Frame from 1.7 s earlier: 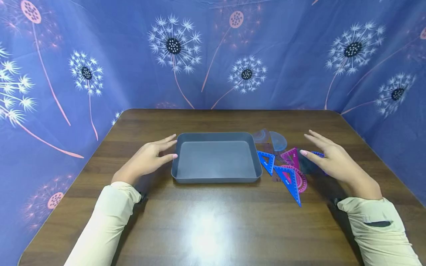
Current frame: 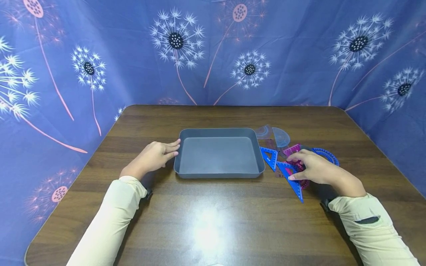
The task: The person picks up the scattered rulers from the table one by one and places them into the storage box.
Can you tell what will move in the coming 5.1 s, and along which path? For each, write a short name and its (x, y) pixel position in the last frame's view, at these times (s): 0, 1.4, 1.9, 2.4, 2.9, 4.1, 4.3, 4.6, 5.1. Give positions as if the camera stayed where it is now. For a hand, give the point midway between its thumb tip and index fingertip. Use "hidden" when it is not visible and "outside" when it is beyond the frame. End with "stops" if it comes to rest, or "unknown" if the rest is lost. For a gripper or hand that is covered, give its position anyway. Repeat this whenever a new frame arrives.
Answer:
large blue set square: (292, 177) (295, 178) (300, 181) (283, 154) (248, 153) (227, 167) stops
right hand: (292, 170) (297, 172) (300, 167) (300, 146) (263, 145) (237, 167) (235, 170) (235, 171) (236, 174)

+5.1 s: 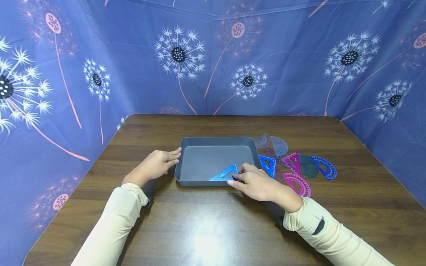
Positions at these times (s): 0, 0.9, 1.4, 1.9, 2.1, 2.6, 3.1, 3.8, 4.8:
right hand: (236, 180) (247, 168) (283, 162) (294, 176) (295, 179) (296, 182) (295, 181) (294, 179) (300, 166)

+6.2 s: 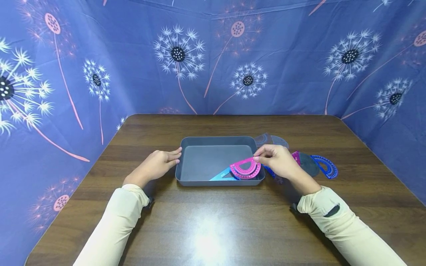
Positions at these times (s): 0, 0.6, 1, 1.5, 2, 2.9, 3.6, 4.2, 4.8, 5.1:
right hand: (259, 159) (253, 170) (251, 174) (251, 175) (253, 175) (286, 153) (308, 161) stops

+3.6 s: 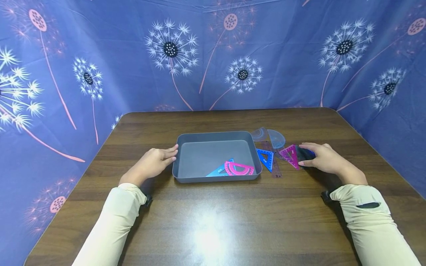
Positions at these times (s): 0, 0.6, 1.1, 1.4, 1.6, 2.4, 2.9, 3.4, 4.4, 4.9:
translucent teal protractor: (304, 155) (305, 156) (305, 156) (306, 156) (307, 158) (310, 169) (298, 174) (290, 163) (245, 154) (239, 154)
right hand: (304, 155) (306, 157) (305, 156) (306, 155) (306, 155) (307, 155) (307, 158) (308, 151) (262, 145) (251, 152)

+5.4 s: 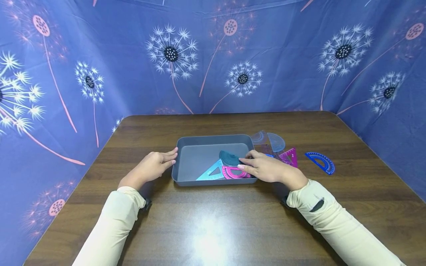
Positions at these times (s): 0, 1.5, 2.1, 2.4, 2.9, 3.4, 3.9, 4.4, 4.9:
blue protractor: (321, 163) (321, 163) (321, 163) (321, 163) (321, 163) (325, 161) (327, 163) (326, 166) (327, 169)
right hand: (244, 163) (246, 164) (275, 150) (294, 150) (317, 150) (327, 158) (329, 159) (327, 161) (326, 164)

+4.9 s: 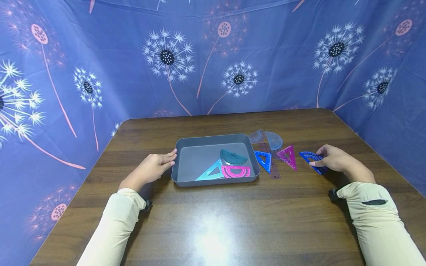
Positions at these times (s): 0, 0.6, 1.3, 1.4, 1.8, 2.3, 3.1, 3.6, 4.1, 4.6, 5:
blue protractor: (313, 162) (314, 162) (314, 162) (314, 162) (312, 164) (314, 160) (296, 139) (265, 135) (239, 141) (236, 146) (233, 148)
right hand: (322, 160) (322, 160) (322, 159) (322, 159) (321, 161) (322, 152) (310, 130) (273, 125) (243, 133) (241, 138) (239, 145)

